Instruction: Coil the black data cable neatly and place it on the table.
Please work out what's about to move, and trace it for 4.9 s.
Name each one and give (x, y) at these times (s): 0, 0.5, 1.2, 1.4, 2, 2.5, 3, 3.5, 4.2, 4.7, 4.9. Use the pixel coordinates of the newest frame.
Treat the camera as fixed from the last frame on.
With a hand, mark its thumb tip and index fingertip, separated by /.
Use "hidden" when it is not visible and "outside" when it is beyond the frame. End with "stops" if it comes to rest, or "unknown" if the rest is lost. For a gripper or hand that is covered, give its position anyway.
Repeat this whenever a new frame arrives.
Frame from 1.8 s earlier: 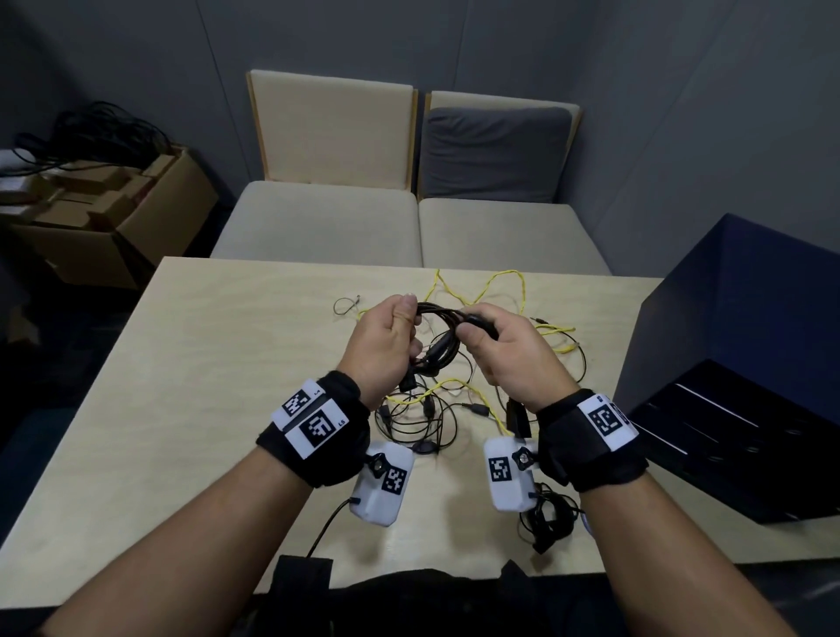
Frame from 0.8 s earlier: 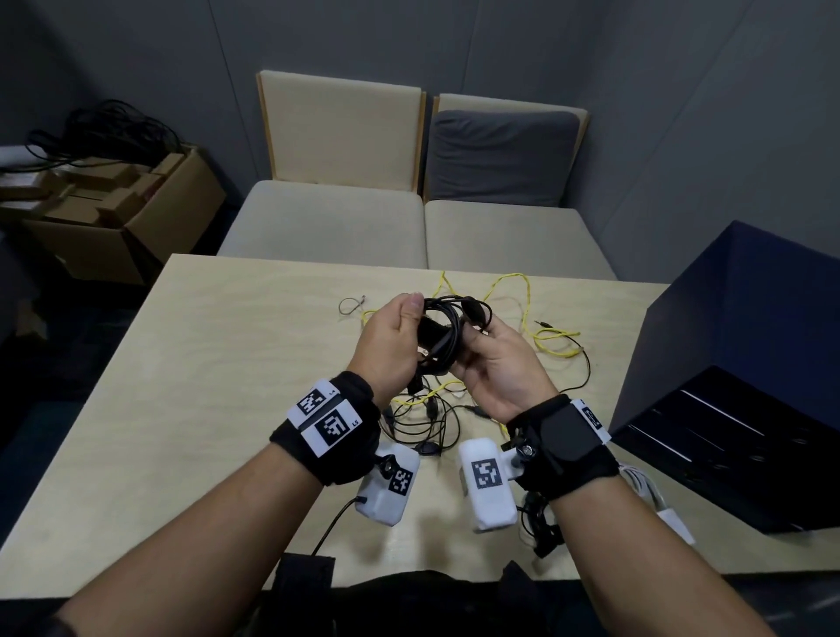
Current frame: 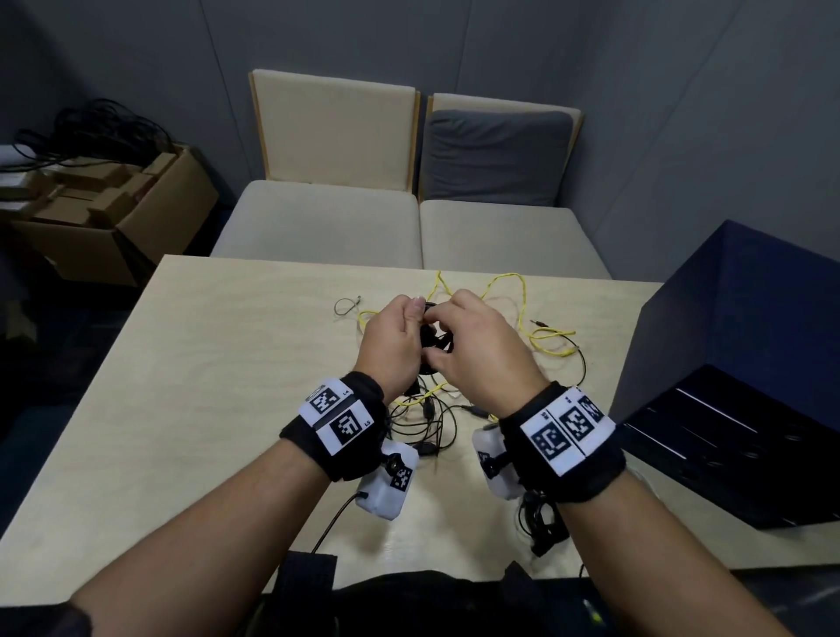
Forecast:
black data cable: (433, 336) (428, 343) (436, 322) (438, 320) (432, 319) (426, 316) (410, 317) (436, 332) (419, 314) (438, 298) (441, 318)
left hand: (417, 295)/(425, 323) (408, 296)/(417, 322) (396, 283)/(408, 315) (397, 277)/(406, 310) (405, 276)/(407, 309) (392, 270)/(399, 307) (373, 270)/(387, 303) (405, 286)/(409, 322) (376, 270)/(392, 300) (412, 278)/(402, 266) (420, 295)/(420, 284)
right hand: (423, 343)/(422, 314) (426, 328)/(429, 320) (555, 282)/(550, 286) (524, 315)/(509, 310) (404, 366)/(437, 361) (405, 372)/(409, 362) (450, 337)/(458, 368) (498, 312)/(489, 319) (449, 370)/(447, 383) (521, 315)/(518, 327) (531, 310)/(529, 324)

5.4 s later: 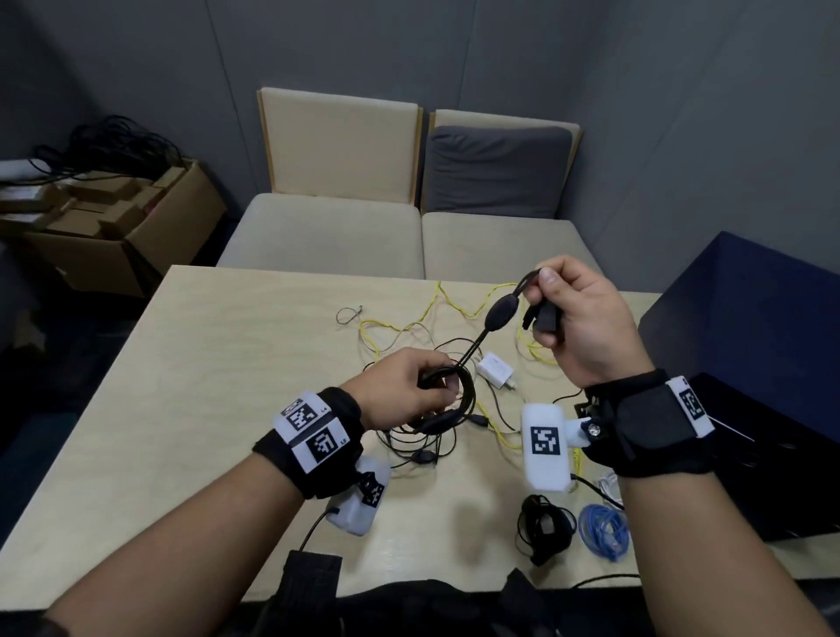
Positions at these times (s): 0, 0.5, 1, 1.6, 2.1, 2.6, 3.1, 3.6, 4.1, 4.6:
black data cable: (449, 391) (453, 340) (454, 350) (455, 344) (437, 342) (422, 334) (429, 334) (459, 350) (455, 392) (495, 461)
left hand: (450, 394)/(451, 393) (424, 303)/(429, 325) (432, 317)/(441, 339) (442, 309)/(446, 331) (427, 315)/(431, 332) (393, 297)/(397, 317) (400, 306)/(416, 322) (423, 330)/(432, 332) (457, 378)/(463, 383) (494, 438)/(504, 439)
right hand: (542, 273)/(538, 284) (484, 329)/(489, 332) (469, 336)/(481, 336) (443, 356)/(443, 321) (430, 345)/(423, 328) (465, 392)/(477, 383) (450, 340)/(455, 343) (468, 361)/(472, 357) (456, 422)/(463, 415) (506, 459)/(504, 456)

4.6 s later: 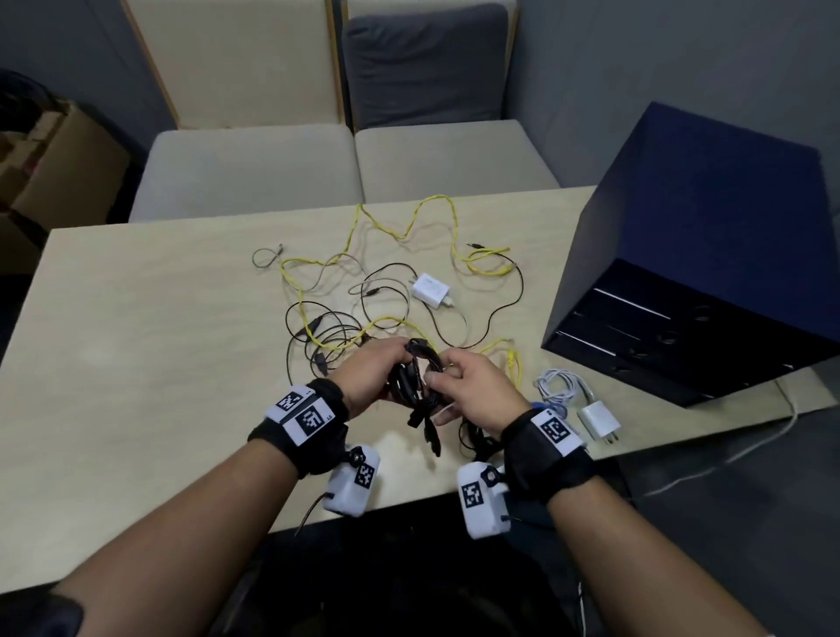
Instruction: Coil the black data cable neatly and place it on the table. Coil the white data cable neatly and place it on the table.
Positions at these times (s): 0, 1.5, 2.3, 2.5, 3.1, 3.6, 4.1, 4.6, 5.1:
black data cable: (417, 381) (427, 414) stops
white data cable with charger: (430, 290) (430, 290) (430, 290) (426, 288) (432, 299) (443, 209) (393, 172) (232, 208) (255, 317)
left hand: (411, 359)/(426, 358) (416, 409)/(407, 388) (360, 281)/(366, 276) (358, 270)/(364, 265) (371, 292)/(376, 281) (381, 257)/(381, 245) (401, 157)/(397, 160) (241, 214)/(211, 186) (263, 325)/(276, 287)
right hand: (427, 377)/(424, 374) (448, 406)/(449, 401) (435, 298)/(441, 295) (436, 279)/(440, 275) (430, 313)/(443, 290) (436, 224)/(450, 192) (415, 211)/(434, 136) (425, 191)/(417, 210) (260, 23)/(260, 16)

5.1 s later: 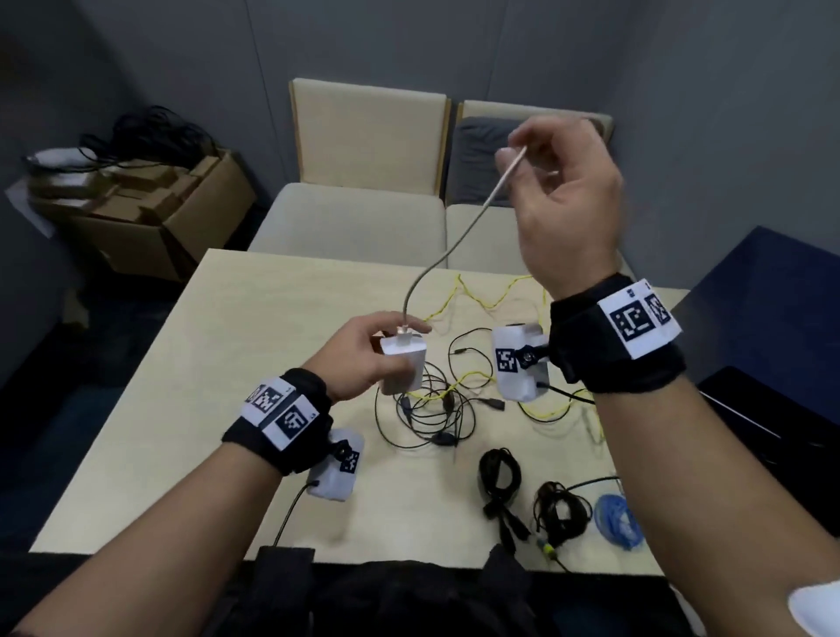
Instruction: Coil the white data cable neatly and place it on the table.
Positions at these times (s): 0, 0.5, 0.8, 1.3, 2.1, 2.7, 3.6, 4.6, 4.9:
white data cable with charger: (404, 355) (414, 375) (413, 355) (446, 336) (424, 306) (454, 285) (458, 339) (408, 300) (446, 298)
left hand: (411, 363)/(428, 333) (424, 293)/(428, 322) (439, 284)/(439, 313) (432, 250)/(460, 237) (397, 220)/(411, 221) (448, 257)/(455, 279) (474, 269)/(501, 277) (412, 263)/(394, 225) (439, 282)/(445, 277)
right hand: (509, 152)/(507, 146) (498, 182)/(501, 200) (516, 200)/(512, 195) (499, 249)/(488, 253) (466, 334)/(490, 343) (487, 258)/(492, 266) (512, 231)/(519, 254) (446, 363)/(446, 363) (482, 285)/(480, 295)

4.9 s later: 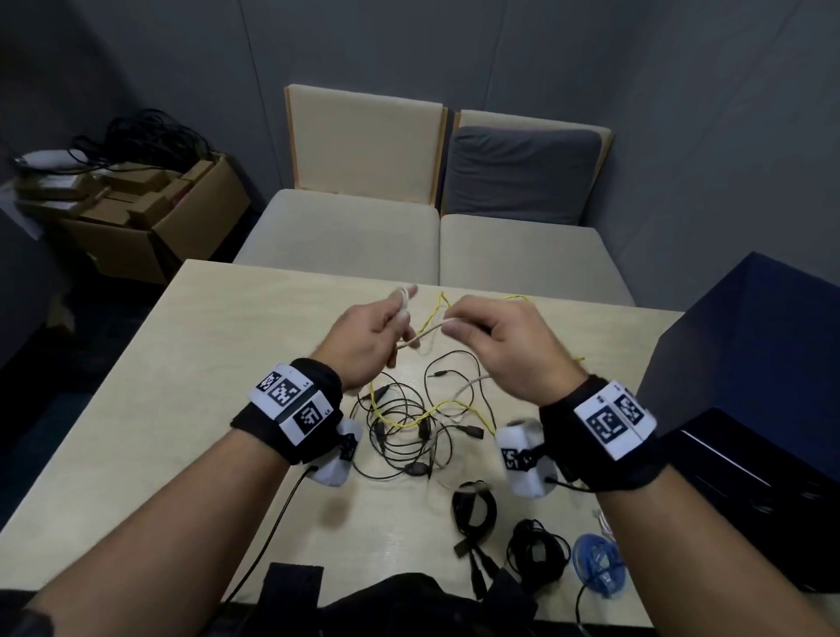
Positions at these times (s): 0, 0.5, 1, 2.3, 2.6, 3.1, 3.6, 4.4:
white data cable with charger: (412, 328) (413, 380) (418, 362) (424, 347) (405, 366) (388, 353) (383, 337) (432, 361)
left hand: (404, 311)/(413, 305) (441, 314)/(460, 341) (423, 305)/(442, 292) (411, 336)/(421, 357) (419, 317)/(425, 349) (360, 278)/(376, 302) (361, 278)/(380, 263) (438, 328)/(431, 375)
right hand: (443, 321)/(442, 330) (473, 272)/(475, 285) (462, 314)/(456, 320) (454, 340)/(453, 344) (462, 318)/(466, 323) (457, 358)/(451, 350) (435, 379)/(424, 366) (448, 333)/(447, 334)

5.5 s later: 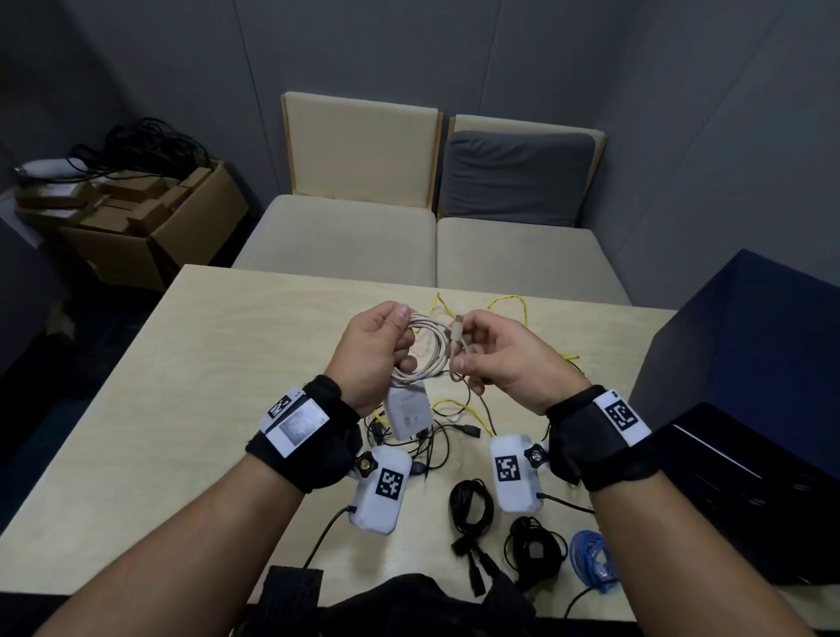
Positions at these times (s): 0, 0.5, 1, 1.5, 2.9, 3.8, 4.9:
white data cable with charger: (419, 364) (427, 364) (436, 362) (435, 363) (417, 353) (417, 357) (425, 360)
left hand: (405, 308)/(414, 325) (416, 307)/(420, 324) (425, 305)/(427, 321) (429, 308)/(431, 325) (401, 295)/(417, 312) (407, 303)/(398, 320) (418, 303)/(416, 326)
right hand: (448, 364)/(450, 342) (473, 327)/(479, 342) (477, 295)/(484, 309) (479, 303)/(486, 321) (458, 322)/(465, 291) (486, 320)/(479, 327) (461, 302)/(456, 316)

